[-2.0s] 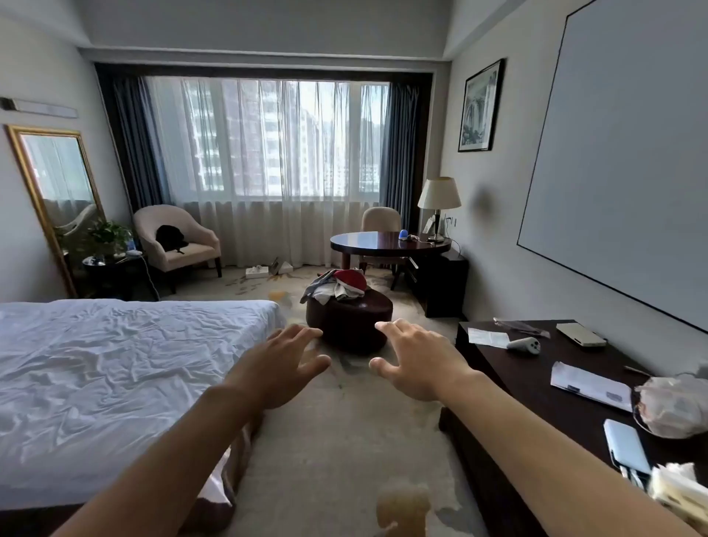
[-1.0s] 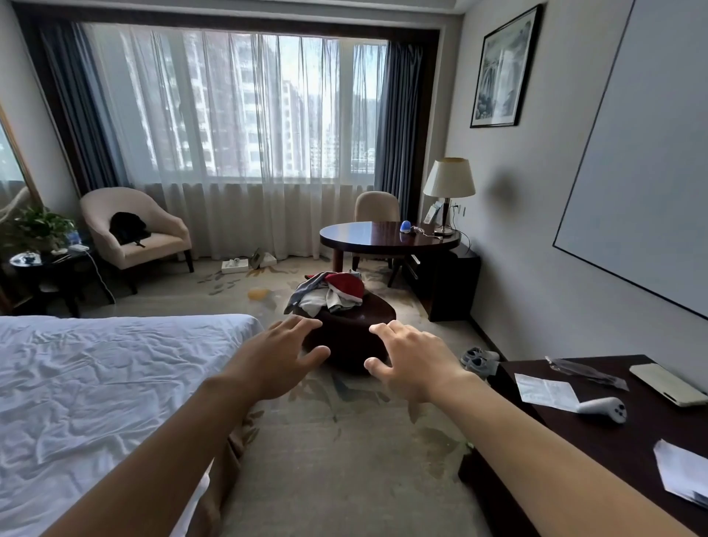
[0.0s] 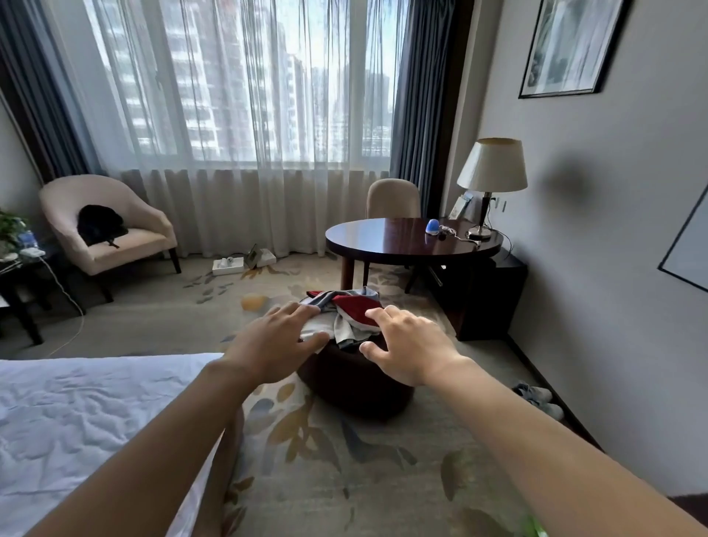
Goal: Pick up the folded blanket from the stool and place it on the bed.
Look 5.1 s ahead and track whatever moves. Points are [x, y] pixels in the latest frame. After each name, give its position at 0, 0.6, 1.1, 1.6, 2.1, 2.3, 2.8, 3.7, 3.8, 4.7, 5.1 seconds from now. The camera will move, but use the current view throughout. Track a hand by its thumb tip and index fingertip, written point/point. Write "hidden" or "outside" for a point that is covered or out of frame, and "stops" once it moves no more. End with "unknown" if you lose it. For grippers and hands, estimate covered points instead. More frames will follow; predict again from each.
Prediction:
grey-blue and red blanket: [345, 316] [345, 316] [345, 316] [345, 316] [345, 316] [345, 316] [345, 316] [342, 312] [341, 313] [316, 273] [282, 260]
left hand: [328, 330]/[319, 303] [332, 255]/[327, 245] [329, 232]/[325, 226] [333, 222]/[332, 218] [335, 239]/[334, 239] [338, 253]/[337, 253] [341, 297]/[341, 295] [339, 296]/[342, 296] [337, 295]/[340, 296] [304, 262]/[307, 261] [263, 251]/[265, 251]
right hand: [360, 340]/[367, 310] [349, 259]/[353, 245] [339, 243]/[344, 233] [343, 233]/[348, 227] [346, 250]/[349, 247] [345, 263]/[348, 260] [344, 297]/[348, 292] [354, 300]/[356, 294] [356, 302]/[356, 297] [325, 260]/[321, 258] [288, 249]/[281, 247]

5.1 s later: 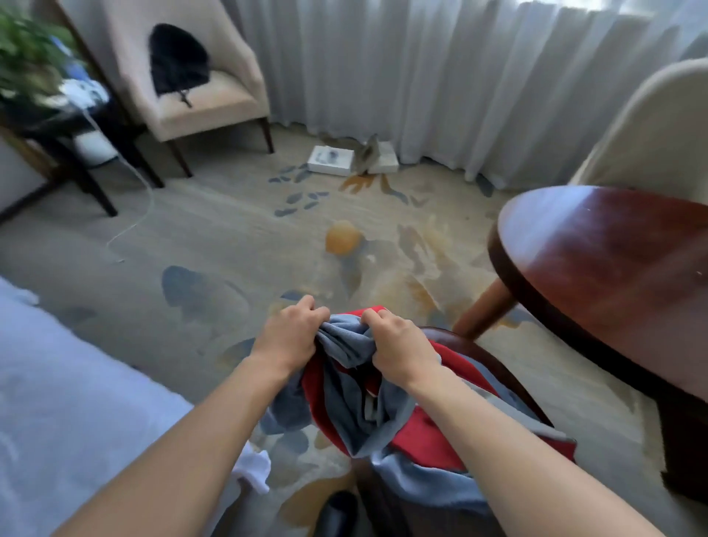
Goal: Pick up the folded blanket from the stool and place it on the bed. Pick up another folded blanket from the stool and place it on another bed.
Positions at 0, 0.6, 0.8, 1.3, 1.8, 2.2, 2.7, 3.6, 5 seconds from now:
grey-blue and red blanket: [343, 382] outside outside outside outside outside outside stops
left hand: [304, 325]/[312, 323] outside outside outside outside outside outside [214, 528]/[236, 447] [465, 380]/[475, 362]
right hand: [375, 339]/[361, 324] outside outside outside outside outside outside outside/[295, 467] [499, 415]/[515, 377]

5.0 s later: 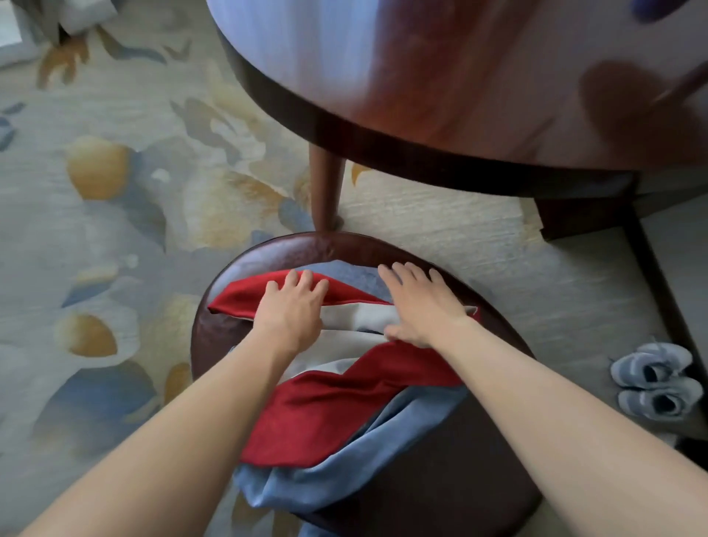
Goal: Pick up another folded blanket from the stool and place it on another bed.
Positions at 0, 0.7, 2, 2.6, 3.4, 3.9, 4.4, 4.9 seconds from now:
grey-blue and red blanket: [343, 371] [347, 391] [349, 396] [257, 428] hidden hidden hidden hidden
left hand: [320, 309]/[324, 273] [324, 333]/[343, 312] [326, 388]/[345, 366] [220, 429]/[242, 372] unknown
right hand: [383, 325]/[382, 260] [407, 346]/[385, 324] [393, 394]/[370, 363] [298, 410]/[277, 359] unknown

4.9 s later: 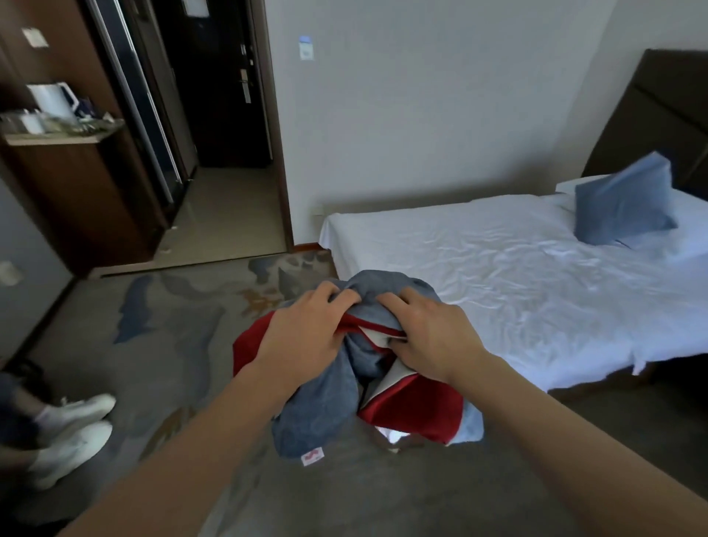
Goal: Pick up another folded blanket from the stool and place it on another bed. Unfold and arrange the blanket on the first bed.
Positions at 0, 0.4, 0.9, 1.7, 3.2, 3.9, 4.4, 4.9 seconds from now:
grey-blue and red blanket: [356, 363] [317, 248] [313, 191] [389, 189] [411, 228] [410, 230] [408, 233] [411, 226]
left hand: [345, 323]/[356, 296] [311, 224]/[317, 204] [310, 173]/[313, 161] [394, 181]/[403, 177] [407, 222]/[416, 222] [394, 215]/[395, 219] [407, 227]/[408, 228] [424, 220]/[423, 222]
right hand: [390, 336]/[376, 299] [339, 232]/[333, 211] [327, 178]/[324, 165] [404, 188]/[408, 179] [414, 221]/[428, 222] [411, 218]/[413, 222] [417, 225]/[415, 225] [430, 216]/[431, 216]

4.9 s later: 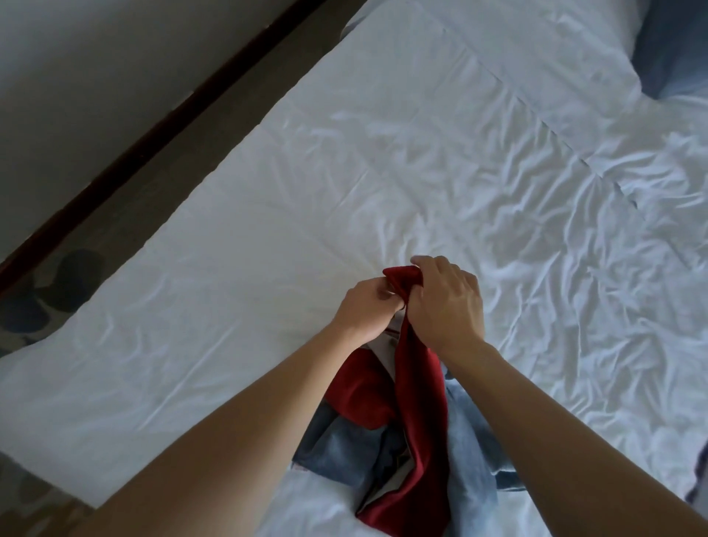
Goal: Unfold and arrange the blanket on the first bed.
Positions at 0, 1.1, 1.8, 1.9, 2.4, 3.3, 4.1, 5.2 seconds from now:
grey-blue and red blanket: [409, 415] [428, 449] [447, 461] [453, 462] [451, 464] [440, 450] [416, 403] [415, 469]
left hand: [398, 298]/[399, 306] [446, 353]/[449, 343] [478, 422]/[485, 404] [475, 425]/[484, 408] [475, 440]/[473, 428] [398, 328]/[404, 322] [280, 220]/[276, 225] [259, 397]/[267, 366]
right hand: [421, 288]/[411, 266] [519, 407]/[517, 413] [602, 533]/[586, 525] outside [518, 500]/[514, 487] [427, 376]/[438, 378] [356, 275]/[354, 268] outside/[279, 536]

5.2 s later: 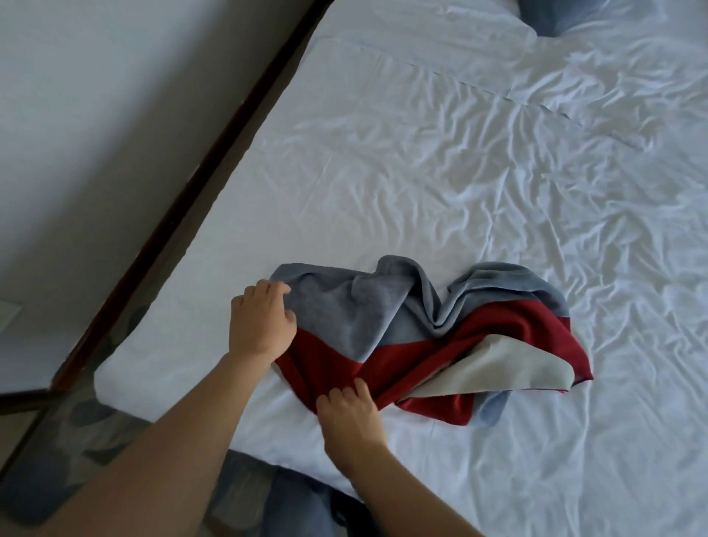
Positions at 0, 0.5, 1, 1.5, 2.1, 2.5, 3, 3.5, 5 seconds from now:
grey-blue and red blanket: [420, 338] [392, 333] [392, 313] [401, 326] [401, 320] [399, 295] [386, 310] [378, 301] [294, 262]
left hand: [285, 309]/[286, 289] [304, 264]/[302, 252] [320, 224]/[320, 230] [321, 294]/[302, 306] [342, 257]/[333, 263] [338, 200]/[331, 214] [317, 237]/[300, 236] [315, 213]/[301, 229] [214, 189]/[210, 199]
right hand: [336, 425]/[329, 417] [359, 260]/[361, 264] [385, 253]/[383, 255] [407, 272]/[403, 263] [368, 267]/[371, 270] [368, 228]/[376, 241] [347, 215]/[360, 234] [345, 239]/[350, 236] [260, 170]/[261, 164]

